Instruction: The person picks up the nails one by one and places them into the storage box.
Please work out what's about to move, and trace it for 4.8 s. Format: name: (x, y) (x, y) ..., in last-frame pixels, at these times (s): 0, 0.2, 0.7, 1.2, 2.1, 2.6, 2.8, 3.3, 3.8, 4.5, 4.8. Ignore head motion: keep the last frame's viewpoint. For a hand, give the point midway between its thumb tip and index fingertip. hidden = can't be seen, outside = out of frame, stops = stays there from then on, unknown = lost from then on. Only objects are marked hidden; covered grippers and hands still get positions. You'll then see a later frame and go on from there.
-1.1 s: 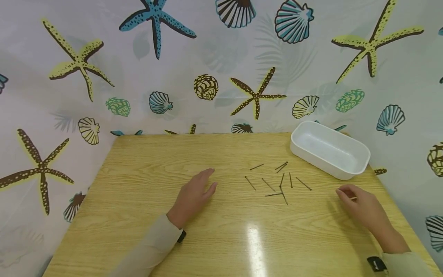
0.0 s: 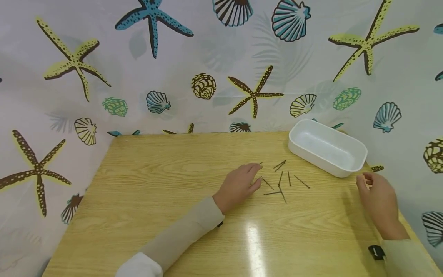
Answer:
white plastic storage box: (327, 147) (327, 147) (327, 147) (327, 147) (327, 147) (327, 147) (325, 147) (315, 146) (303, 144) (283, 142) (274, 142)
left hand: (261, 172) (267, 169) (288, 165) (311, 164) (314, 158) (309, 155) (307, 155) (300, 156) (287, 152) (270, 152) (263, 154)
right hand: (355, 174) (356, 169) (359, 158) (357, 153) (360, 152) (361, 155) (360, 153) (349, 146) (335, 143) (314, 137) (305, 135)

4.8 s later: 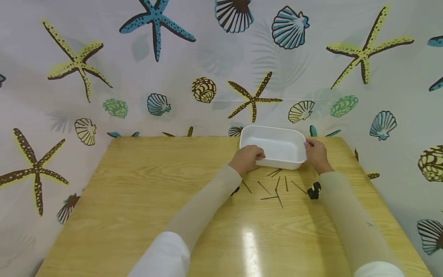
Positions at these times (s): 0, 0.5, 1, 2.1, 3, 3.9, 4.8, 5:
white plastic storage box: (273, 146) (259, 146) (244, 147) (237, 149) stops
left hand: (261, 158) (249, 158) (236, 160) (227, 163) (217, 146) (206, 140) stops
right hand: (303, 141) (289, 139) (274, 138) (267, 140) stops

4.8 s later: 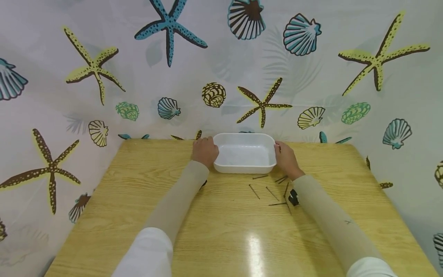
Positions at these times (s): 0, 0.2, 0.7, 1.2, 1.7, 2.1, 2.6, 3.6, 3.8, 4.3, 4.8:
right hand: (274, 143) (275, 145) (283, 161) (291, 170) (305, 185) (310, 194) (308, 195) (298, 187) (298, 187) (298, 184) (300, 181)

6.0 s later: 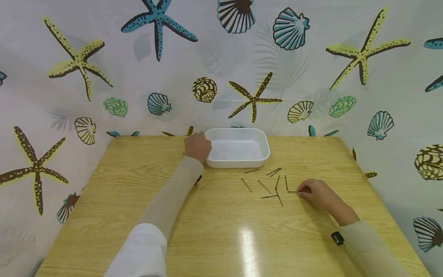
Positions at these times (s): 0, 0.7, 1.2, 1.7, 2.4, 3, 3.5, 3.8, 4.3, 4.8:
dark metal nail: (294, 192) (293, 191) (291, 181) (280, 169) (263, 156) (252, 149) (247, 148) (246, 147) (247, 145) (248, 144)
right hand: (296, 191) (296, 191) (292, 183) (282, 171) (265, 158) (255, 152) (250, 151) (248, 150) (249, 147) (251, 147)

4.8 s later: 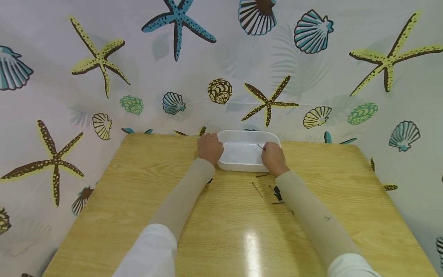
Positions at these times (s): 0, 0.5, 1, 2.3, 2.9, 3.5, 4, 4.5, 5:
right hand: (264, 150) (265, 152) (265, 152) (263, 153) (258, 149) (260, 151) (272, 156) (285, 165) (289, 177)

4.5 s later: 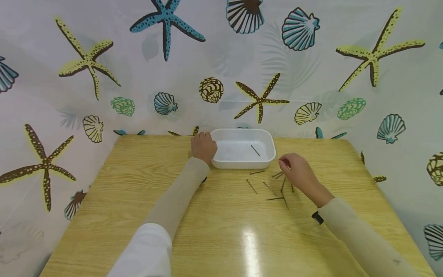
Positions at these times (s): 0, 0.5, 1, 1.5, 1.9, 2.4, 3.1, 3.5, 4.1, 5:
right hand: (278, 161) (282, 173) (288, 184) (286, 193) (285, 197) (285, 199) (287, 198) stops

